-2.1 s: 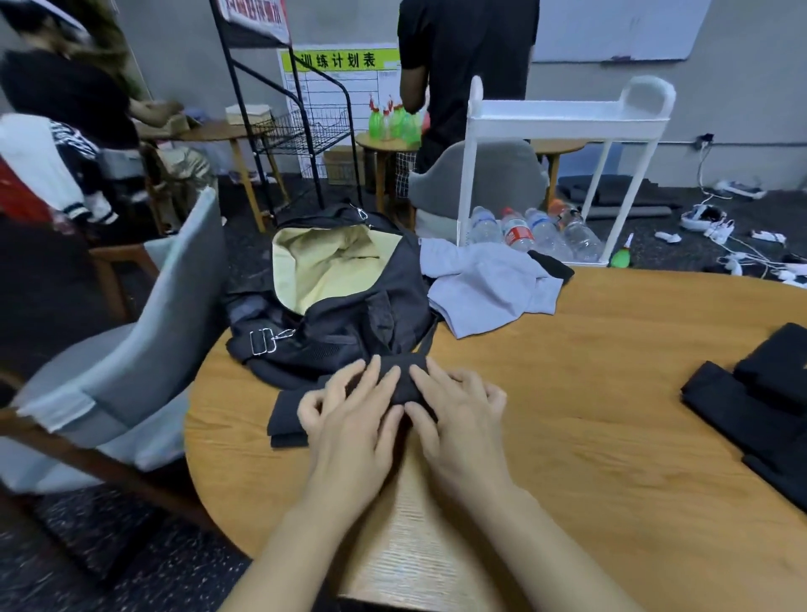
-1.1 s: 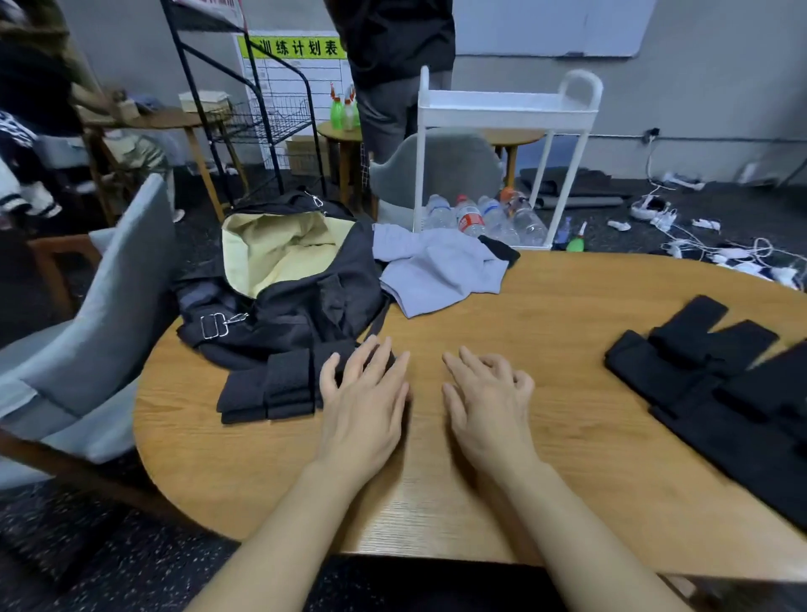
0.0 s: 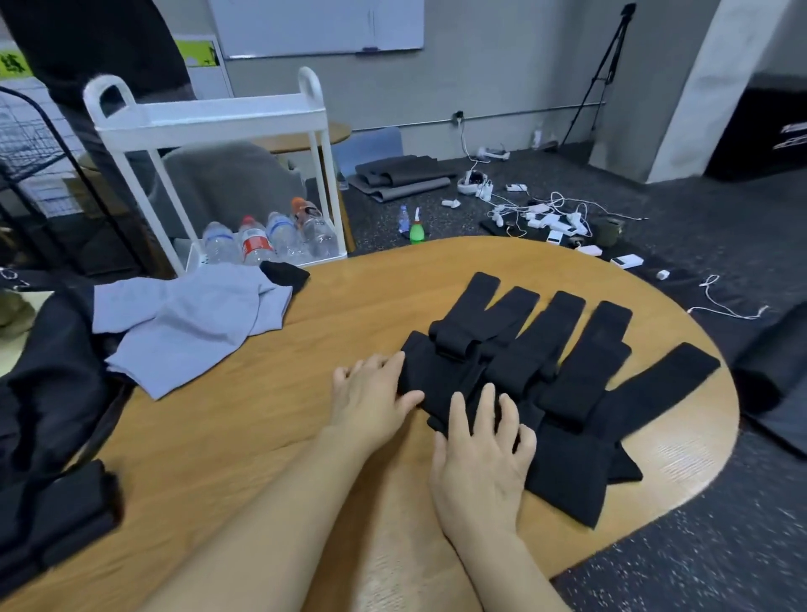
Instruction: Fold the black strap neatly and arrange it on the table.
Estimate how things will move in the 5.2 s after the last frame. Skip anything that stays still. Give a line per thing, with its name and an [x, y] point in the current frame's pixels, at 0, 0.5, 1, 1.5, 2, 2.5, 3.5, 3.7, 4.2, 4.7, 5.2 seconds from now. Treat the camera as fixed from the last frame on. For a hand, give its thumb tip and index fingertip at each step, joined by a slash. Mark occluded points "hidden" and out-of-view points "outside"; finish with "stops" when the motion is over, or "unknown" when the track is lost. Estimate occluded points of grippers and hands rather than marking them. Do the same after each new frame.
black wrist wrap strap: [440, 368] [414, 377] [332, 490] [353, 502] [334, 512] [324, 507] [315, 515] [316, 517] [318, 519] [309, 463] [309, 464]
left hand: [420, 382]/[402, 347] [371, 385]/[373, 353] [270, 520]/[266, 480] [294, 541]/[309, 526] [281, 564]/[285, 551] [272, 561]/[280, 552] [280, 597]/[288, 554] outside/[289, 547] [258, 557]/[274, 541] [275, 500]/[267, 462] [273, 497]/[281, 455]
right hand: [444, 439]/[466, 408] [447, 437]/[473, 408] [452, 439]/[469, 410] [403, 427]/[403, 416] [321, 415]/[323, 408] [327, 405]/[312, 386] [329, 443]/[291, 437] [353, 493]/[315, 494] [351, 557]/[325, 521] [323, 473]/[336, 448] [320, 472]/[347, 419]

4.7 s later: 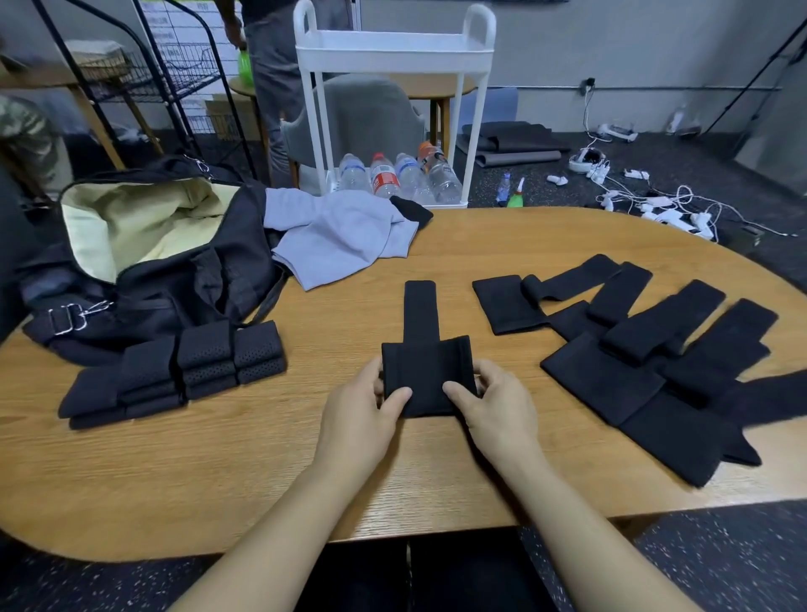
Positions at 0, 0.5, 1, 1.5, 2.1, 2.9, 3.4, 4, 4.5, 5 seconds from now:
black wrist wrap strap: [426, 371] [425, 372] [416, 399] [416, 433] [419, 361] [412, 366] [408, 411] [417, 418] [414, 421] [410, 423]
left hand: [406, 386]/[404, 355] [403, 385]/[409, 356] [401, 433]/[412, 380] [373, 445]/[388, 425] [393, 383]/[390, 357] [389, 378]/[399, 345] [386, 430]/[397, 389] [386, 439]/[395, 403] stops
right hand: [445, 378]/[455, 363] [442, 377]/[469, 342] [449, 405]/[427, 378] [444, 475]/[428, 410] [444, 378]/[452, 357] [418, 375]/[415, 356] [418, 426]/[417, 404] [405, 364]/[428, 338] [419, 369]/[416, 370] [436, 433]/[422, 421]

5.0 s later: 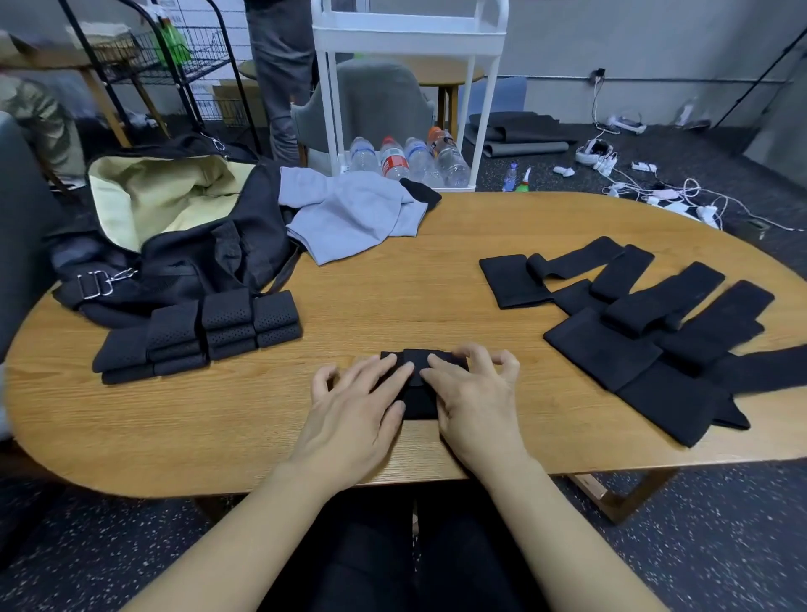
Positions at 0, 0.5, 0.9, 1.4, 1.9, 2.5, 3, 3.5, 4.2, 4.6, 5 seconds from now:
black wrist wrap strap: [420, 384] [426, 384] [430, 382] [399, 389] [231, 413] [203, 406] [205, 401] [169, 410] stops
black wrist wrap strap: [525, 276] [525, 276] [525, 276] [525, 276] [525, 276] [525, 276] [525, 276] [525, 276] [517, 279] [494, 298] [462, 334]
left hand: [400, 399]/[408, 366] [401, 380]/[407, 353] [405, 364]/[391, 344] [370, 370]/[354, 368] [183, 400]/[148, 404] [135, 417]/[151, 398] [149, 434]/[167, 413] [316, 356]/[329, 327] [472, 278]/[503, 257] [451, 291]/[485, 289] [414, 329]/[449, 332]
right hand: [443, 396]/[431, 384] [458, 367]/[447, 346] [446, 365]/[468, 346] [418, 368]/[432, 361] [233, 388]/[250, 388] [187, 407]/[195, 382] [213, 445]/[202, 410] [384, 348]/[376, 320] [529, 310]/[524, 308] [528, 313]/[503, 304] [506, 347]/[476, 330]

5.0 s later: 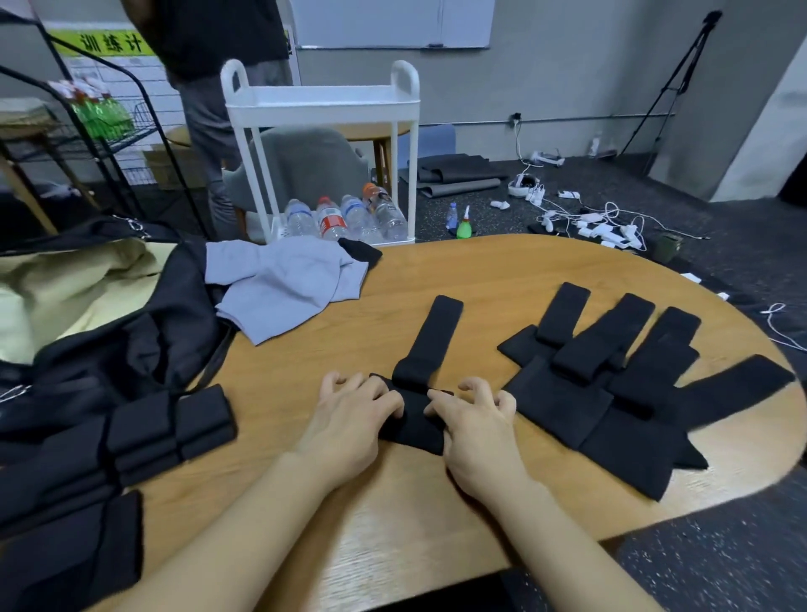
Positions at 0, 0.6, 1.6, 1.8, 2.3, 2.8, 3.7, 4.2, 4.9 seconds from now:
black wrist wrap strap: [415, 404] [393, 478] [394, 471] [392, 473] [398, 478] [387, 434] [379, 434] [374, 473] [374, 451]
left hand: [361, 411]/[399, 407] [342, 499]/[360, 496] [364, 504]/[373, 484] [368, 523]/[372, 483] [341, 531]/[360, 496] [358, 454]/[354, 430] [358, 464]/[363, 411] [355, 535]/[341, 481] [332, 476]/[329, 478]
right hand: [461, 416]/[427, 401] [451, 462]/[412, 451] [405, 387]/[386, 366] [425, 423]/[401, 400] [420, 539]/[405, 464] [405, 449]/[408, 436] [403, 444]/[395, 428] [389, 521]/[393, 459] [406, 461]/[396, 434]

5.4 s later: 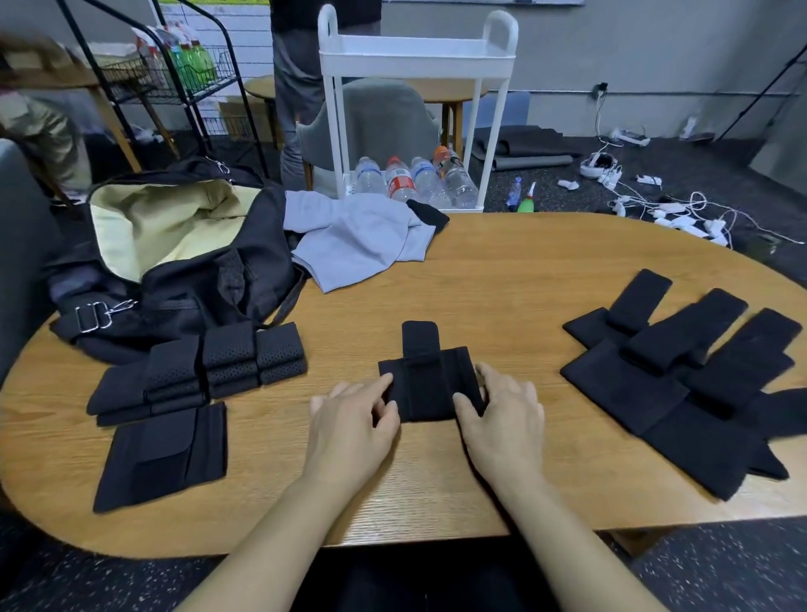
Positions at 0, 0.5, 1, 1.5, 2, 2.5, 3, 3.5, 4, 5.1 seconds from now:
black wrist wrap strap: [427, 381] [425, 382] [424, 415] [430, 420] [426, 424] [423, 421] [427, 421] [433, 424] [312, 419] [306, 402]
left hand: [392, 396]/[391, 364] [413, 396]/[409, 354] [406, 443]/[407, 394] [404, 449]/[410, 401] [403, 450]/[396, 390] [404, 452]/[404, 397] [393, 424]/[375, 380] [407, 422]/[398, 401] [251, 418]/[231, 391] [261, 479]/[276, 424]
right hand: [461, 387]/[481, 353] [440, 392]/[438, 375] [439, 439]/[438, 416] [429, 377]/[438, 337] [431, 390]/[411, 374] [450, 464]/[432, 420] [470, 404]/[482, 371] [447, 407]/[472, 392] [307, 397]/[326, 375] [317, 447]/[306, 407]

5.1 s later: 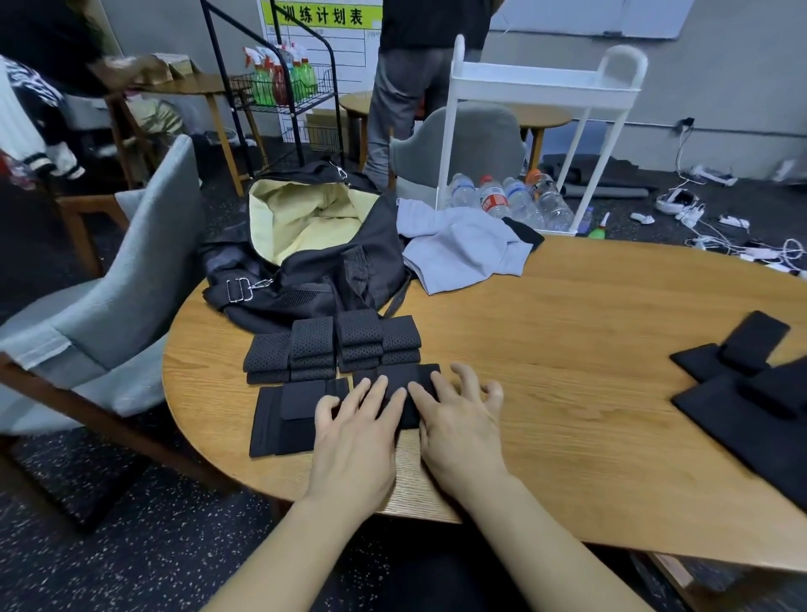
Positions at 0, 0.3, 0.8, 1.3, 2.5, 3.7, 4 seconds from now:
black wrist wrap strap: [398, 394] [369, 394] stops
black wrist wrap strap: [726, 355] [726, 355] [726, 355] [727, 359] [565, 417] [555, 426] [559, 423]
left hand: [376, 454]/[391, 407] [440, 396]/[459, 362] [629, 374]/[639, 350] [691, 363]/[716, 357] [522, 428]/[537, 438] [557, 454]/[540, 432] [555, 469]/[550, 418]
right hand: [426, 434]/[419, 395] [511, 409]/[498, 377] [679, 423]/[687, 399] [688, 409]/[683, 407] [625, 418]/[609, 395] [558, 365]/[538, 348] [599, 389]/[576, 372]

